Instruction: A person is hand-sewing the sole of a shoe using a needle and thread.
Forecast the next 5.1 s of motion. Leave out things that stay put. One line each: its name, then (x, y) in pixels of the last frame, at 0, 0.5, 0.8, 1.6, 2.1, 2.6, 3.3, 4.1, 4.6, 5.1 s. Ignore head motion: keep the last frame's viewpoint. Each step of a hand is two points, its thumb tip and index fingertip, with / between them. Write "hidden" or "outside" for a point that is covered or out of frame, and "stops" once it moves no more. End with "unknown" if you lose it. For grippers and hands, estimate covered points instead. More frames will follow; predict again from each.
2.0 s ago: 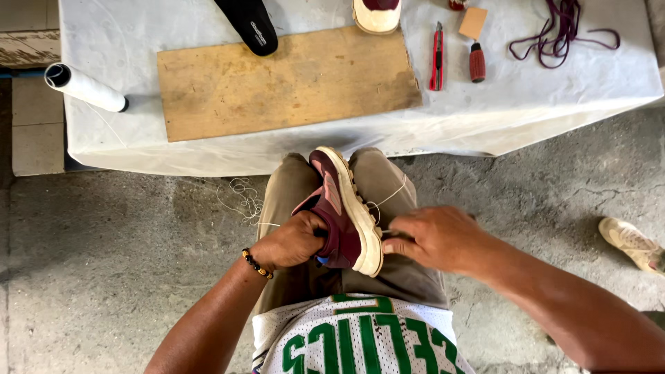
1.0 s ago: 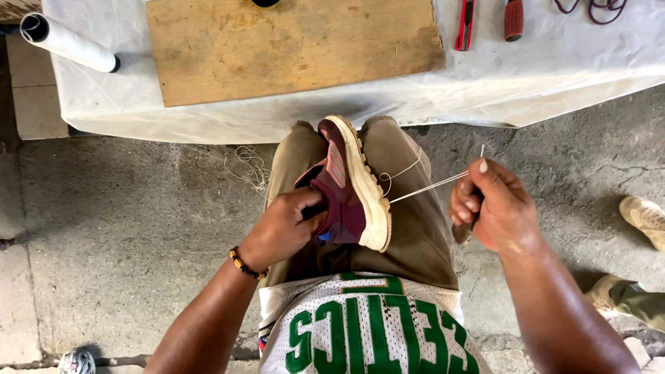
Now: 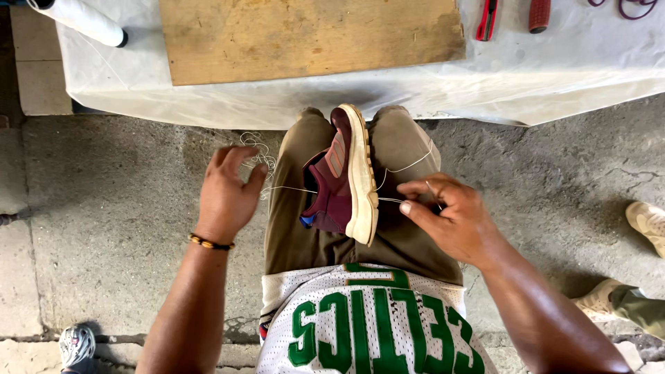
wooden-handled stitching awl: (437, 202) (428, 211) (418, 185) (411, 197) (569, 181) (454, 188) (442, 206) (428, 153) (548, 153) (486, 179)
white sewing thread: (390, 199) (398, 168) (390, 186) (390, 190) (429, 168) (427, 177) (400, 163) (391, 162) (418, 168) (407, 168)
left hand: (262, 168)/(255, 151) (387, 195)/(386, 186) (381, 184)/(381, 185) (374, 184)/(373, 185) (400, 184)/(395, 189) (432, 136)/(435, 141) (415, 100)/(413, 114) unknown
right hand: (403, 207)/(401, 191) (406, 203)/(402, 193) (420, 200)/(417, 191) (419, 205)/(403, 199) (656, 162)/(610, 94) (429, 190)/(422, 192) (445, 224)/(393, 191) (410, 162)/(395, 132) (554, 139)/(535, 140) (480, 153)/(465, 151)

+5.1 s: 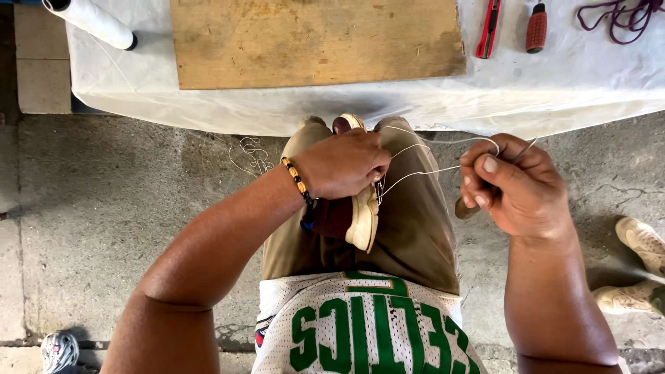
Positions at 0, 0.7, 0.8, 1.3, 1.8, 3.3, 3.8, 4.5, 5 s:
maroon sneaker with cream sole: (350, 208) (350, 208) (350, 208) (352, 191) (352, 189) (347, 184) (345, 184) (351, 190) (353, 178)
wooden-handled stitching awl: (488, 187) (463, 178) (481, 178) (465, 203) (443, 235) hidden hidden (458, 203) (431, 210)
white sewing thread: (410, 176) (398, 195) (397, 199) (396, 195) (399, 202) (383, 201) (377, 204) (404, 197) (409, 185)
left hand: (378, 173)/(374, 177) (425, 20)/(416, 16) (418, 41)/(414, 29) (309, 187)/(316, 205) (295, 194)/(283, 213) (280, 182)/(260, 191) (263, 180)/(243, 196) (264, 164)/(240, 153) (349, 207)/(343, 200)
right hand: (482, 163)/(468, 160) (447, 178)/(445, 183) (463, 180)/(482, 153) (404, 212)/(393, 172) (415, 209)/(412, 218) (361, 216)/(393, 216) (359, 216)/(388, 220) (453, 162)/(456, 147) (440, 223)/(417, 200)

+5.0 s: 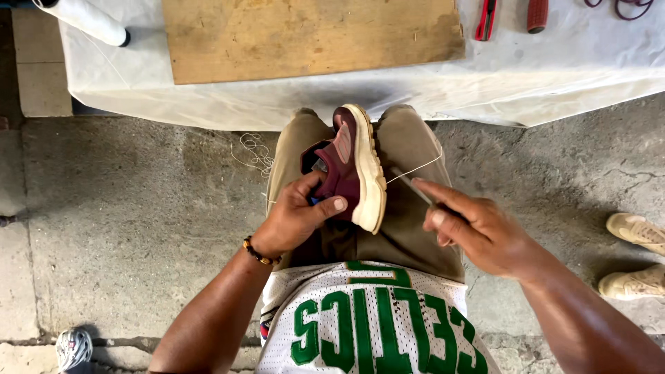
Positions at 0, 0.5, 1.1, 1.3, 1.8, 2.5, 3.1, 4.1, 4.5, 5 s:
wooden-handled stitching awl: (430, 202) (444, 210) (439, 224) (440, 224) (439, 219) (417, 209) (409, 203) (416, 186) (413, 191) (415, 192)
white sewing thread: (407, 172) (407, 172) (407, 172) (407, 172) (407, 172) (407, 172) (407, 172) (320, 177) (418, 169) (419, 166)
left hand: (346, 201)/(340, 193) (349, 216)/(334, 215) (346, 217)/(335, 216) (345, 218)/(333, 217) (353, 220)/(358, 207) (367, 217)/(367, 194) (365, 213)/(364, 195) (300, 180)/(307, 181) (347, 188)/(358, 188) (346, 197)/(360, 192)
right hand: (440, 215)/(416, 192) (445, 225)/(428, 197) (435, 234)/(417, 210) (435, 235)/(416, 210) (444, 232)/(418, 207) (433, 214)/(405, 203) (403, 208)/(382, 203) (414, 190)/(409, 194) (407, 196)/(414, 203) (403, 201)/(421, 206)

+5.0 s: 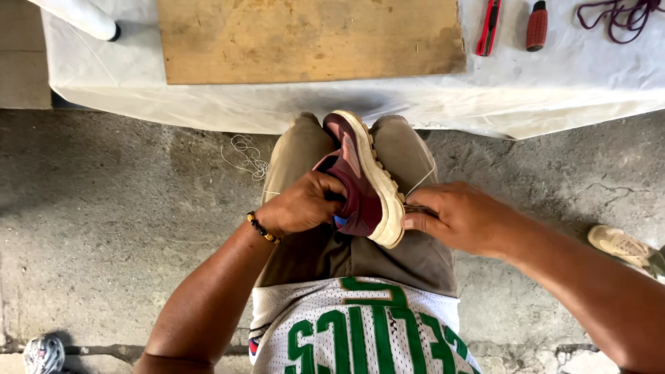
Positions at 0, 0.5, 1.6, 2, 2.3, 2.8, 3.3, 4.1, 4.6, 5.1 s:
wooden-handled stitching awl: (416, 209) (433, 201) (412, 199) (432, 208) (418, 204) (463, 226) (474, 203) (434, 178) (511, 169) (449, 213)
white sewing thread: (420, 182) (411, 188) (391, 195) (396, 201) (394, 203) (407, 199) (433, 148) (390, 178) (433, 172) (401, 190)
left hand: (345, 210)/(359, 206) (342, 202)/(351, 196) (255, 170)/(246, 178) (270, 164)/(267, 147) (322, 174)/(324, 151) (401, 217)/(409, 189) (425, 158)/(420, 166) (370, 129)/(370, 124) (422, 171)/(416, 185) (368, 83)/(372, 59)
right hand: (404, 218)/(421, 223) (407, 222)/(434, 212) (417, 205)/(406, 194) (417, 206)/(402, 202) (426, 208)/(417, 202) (462, 219)/(437, 214) (435, 212)/(431, 192) (406, 185)/(404, 185) (490, 107)/(476, 86) (437, 178)/(424, 179)

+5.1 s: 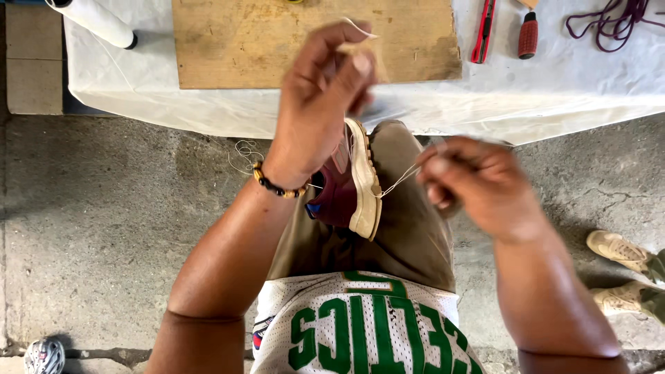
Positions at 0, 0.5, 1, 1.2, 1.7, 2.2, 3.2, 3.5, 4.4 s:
wooden-handled stitching awl: (445, 203) (488, 129) (433, 192) (428, 193) (415, 163) (424, 153) (411, 205) (404, 204) (392, 205)
white sewing thread: (400, 181) (397, 181) (384, 194) (381, 195) (384, 197) (386, 196) (390, 189) (393, 195) (382, 199)
left hand: (369, 79)/(373, 57) (462, 106)/(464, 117) (369, 165)/(382, 163) (360, 183)/(368, 180) (347, 146)/(348, 142) (364, 163)/(374, 168) (326, 185)/(315, 202) (301, 188)/(284, 207) (291, 185)/(272, 193)
right hand: (434, 169)/(421, 171) (458, 126)/(458, 135) (407, 194)/(401, 181) (404, 193)/(397, 180) (399, 170)/(393, 163) (402, 159)/(398, 148) (387, 221)/(393, 203) (374, 218)/(396, 211) (367, 216)/(389, 213)

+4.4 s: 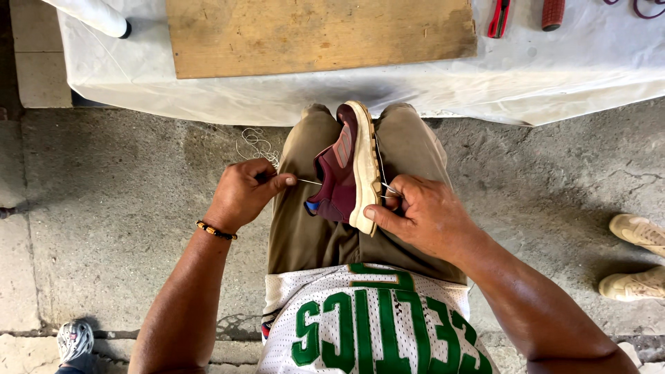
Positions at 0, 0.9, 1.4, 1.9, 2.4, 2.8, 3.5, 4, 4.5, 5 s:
maroon sneaker with cream sole: (349, 171) (353, 170) (352, 171) (359, 171) (362, 170) (365, 173) (352, 176) stops
wooden-handled stitching awl: (396, 196) (400, 191) (467, 164) (435, 170) (433, 175) (431, 179) (435, 214) stops
white sewing thread: (387, 188) (391, 181) (410, 167) (262, 151) stops
left hand: (291, 176)/(273, 183) (283, 171)/(268, 177) (311, 180)/(296, 168) (359, 181)/(345, 183) (359, 208)/(336, 188) (366, 198)/(356, 191) (346, 210)/(343, 201) (343, 212)/(337, 206) stops
right hand: (369, 208)/(392, 204) (375, 212)/(395, 205) (437, 143)/(440, 128) (416, 181)/(409, 163) (404, 185)/(404, 161) (403, 191)/(402, 169) (437, 225)/(418, 195) (431, 231)/(410, 205) stops

